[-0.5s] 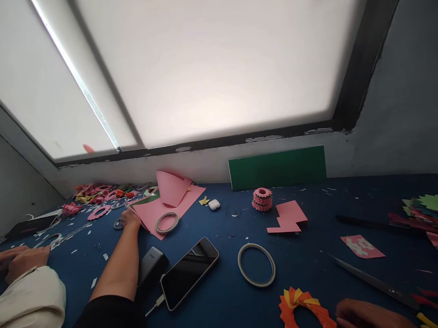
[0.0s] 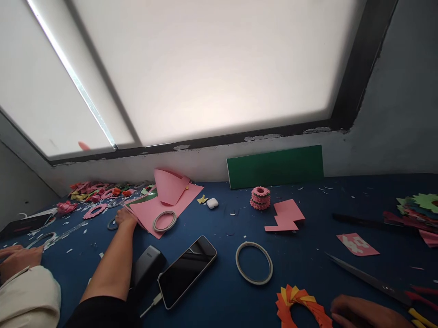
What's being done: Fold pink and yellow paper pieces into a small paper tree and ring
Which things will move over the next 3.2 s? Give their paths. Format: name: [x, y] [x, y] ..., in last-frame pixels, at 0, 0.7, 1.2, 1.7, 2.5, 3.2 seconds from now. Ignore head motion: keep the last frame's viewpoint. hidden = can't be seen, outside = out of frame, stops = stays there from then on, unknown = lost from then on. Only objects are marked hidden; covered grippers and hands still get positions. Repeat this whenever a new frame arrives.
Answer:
scissors with red and yellow handles: [400, 295] [400, 295] [384, 282] [386, 283] [359, 260] [344, 240]

